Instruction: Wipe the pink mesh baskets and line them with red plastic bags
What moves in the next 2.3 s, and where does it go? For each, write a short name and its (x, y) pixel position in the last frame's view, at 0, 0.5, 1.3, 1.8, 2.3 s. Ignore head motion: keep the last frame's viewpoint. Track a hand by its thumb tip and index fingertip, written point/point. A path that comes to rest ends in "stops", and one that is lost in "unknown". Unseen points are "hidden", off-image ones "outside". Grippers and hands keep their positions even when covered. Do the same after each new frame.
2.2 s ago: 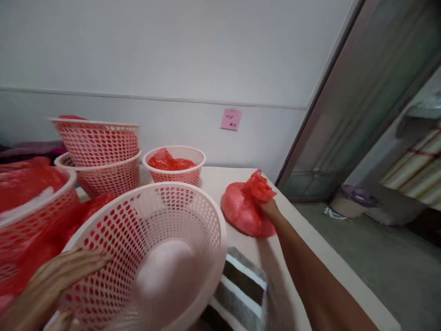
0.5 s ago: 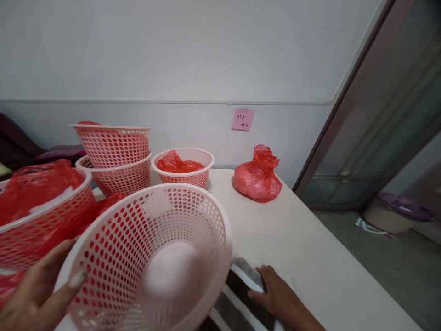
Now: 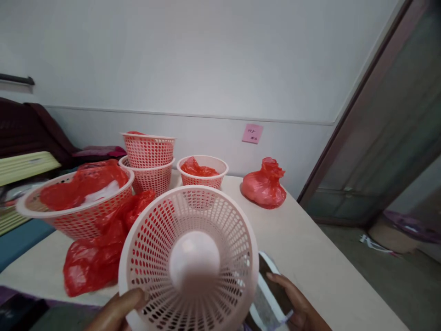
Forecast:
empty pink mesh basket: (189, 260) (198, 264) (213, 287) (197, 277) (215, 287)
striped brown, grey and white cloth: (269, 296) (249, 285) (200, 258) (262, 267) (276, 257)
left hand: (143, 279)/(156, 269) (158, 310)/(156, 275) (170, 317)/(166, 274) (160, 319)/(156, 282) (165, 326)/(160, 273)

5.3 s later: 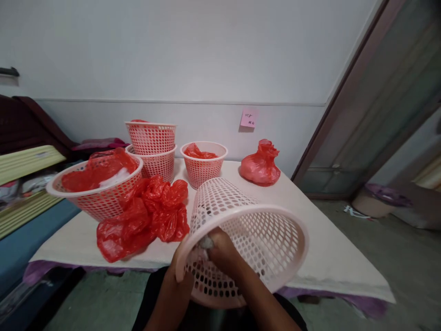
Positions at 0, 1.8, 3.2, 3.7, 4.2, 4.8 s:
empty pink mesh basket: (234, 241) hidden (241, 233) (214, 221) (224, 221) (208, 213)
striped brown, grey and white cloth: (206, 244) (201, 228) (211, 239) (199, 246) (216, 219) (220, 221)
right hand: (207, 240)/(200, 232) (201, 243)/(196, 233) (205, 266)/(204, 247) (183, 264)/(191, 235) (222, 225)/(219, 226) (228, 234)/(230, 237)

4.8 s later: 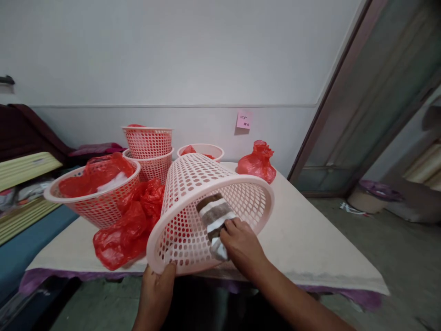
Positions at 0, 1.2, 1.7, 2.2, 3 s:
empty pink mesh basket: (205, 213) (222, 228) (224, 217) (198, 235) (214, 229)
striped brown, grey and white cloth: (217, 222) hidden (216, 232) (226, 237) (232, 212)
left hand: (172, 256)/(168, 240) (200, 263)/(192, 246) (209, 243)/(207, 235) (164, 180)/(164, 179) (188, 203)/(193, 188)

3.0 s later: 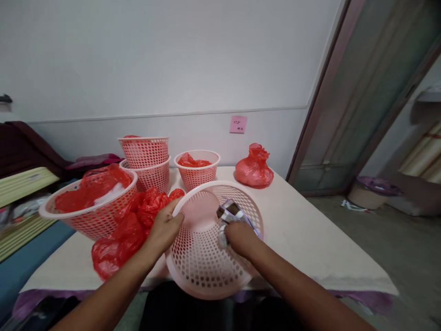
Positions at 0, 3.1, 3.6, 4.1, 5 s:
empty pink mesh basket: (212, 237) (247, 288) (250, 288) (243, 278) (220, 220)
striped brown, grey and white cloth: (231, 218) hidden (225, 249) (220, 252) (201, 262)
left hand: (184, 212)/(190, 196) (199, 281)/(195, 260) (197, 280)/(195, 258) (195, 281)/(192, 258) (178, 223)/(176, 216)

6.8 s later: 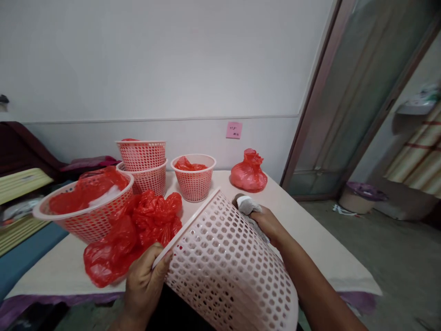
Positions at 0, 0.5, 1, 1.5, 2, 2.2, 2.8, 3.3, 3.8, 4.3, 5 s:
empty pink mesh basket: (231, 267) (228, 226) (205, 231) (200, 234) (209, 213) (204, 206) (201, 219) (205, 220) (205, 208) (204, 195) (223, 205)
striped brown, grey and white cloth: (247, 205) (198, 233) (212, 237) (252, 230) (222, 253) (221, 234) (250, 212) (251, 206) (218, 216) (211, 232) (247, 222)
left hand: (169, 254)/(169, 266) (182, 245)/(180, 250) (180, 239)/(178, 241) (177, 229)/(177, 223) (198, 215)/(195, 208) (204, 206)/(203, 200) (208, 272)/(220, 254) (203, 254)/(209, 245) unknown
right hand: (248, 213)/(242, 211) (204, 256)/(198, 234) (214, 253)/(211, 243) (238, 244)/(240, 237) (203, 278)/(211, 257) (203, 250)/(208, 240) (240, 210)/(243, 214) (243, 216)/(242, 210) (216, 233)/(218, 223) (202, 245)/(207, 224) (232, 226)/(237, 220)

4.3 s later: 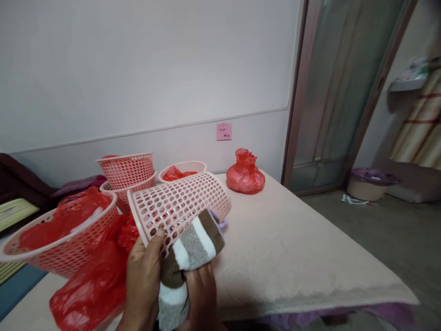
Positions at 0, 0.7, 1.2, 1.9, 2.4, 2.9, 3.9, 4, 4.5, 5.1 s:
empty pink mesh basket: (179, 211) (204, 221) (200, 230) (200, 217) (224, 210) (215, 213) (210, 222) (211, 221) (205, 215) (199, 220)
striped brown, grey and white cloth: (191, 257) (234, 238) (239, 235) (217, 237) (228, 250) (239, 239) (243, 234) (242, 234) (236, 228) (255, 240)
bunch of loose red plastic bags: (96, 280) (96, 280) (96, 280) (96, 280) (96, 280) (96, 280) (141, 248) (149, 240) (157, 220) (139, 226)
left hand: (167, 228)/(167, 223) (216, 234)/(220, 223) (205, 267)/(217, 257) (182, 227)/(183, 223) (200, 221)/(219, 219) (221, 238)/(231, 222) (134, 283)/(126, 264) (152, 264)/(137, 249) (158, 233)/(150, 225) (193, 268)/(207, 252)
right hand: (181, 275)/(184, 248) (218, 246)/(223, 236) (232, 241)/(232, 226) (202, 261)/(204, 243) (208, 260)/(216, 242) (218, 244)/(226, 235) (227, 238)/(233, 232) (225, 238)/(230, 234) (221, 226)/(229, 225) (233, 232)/(240, 238)

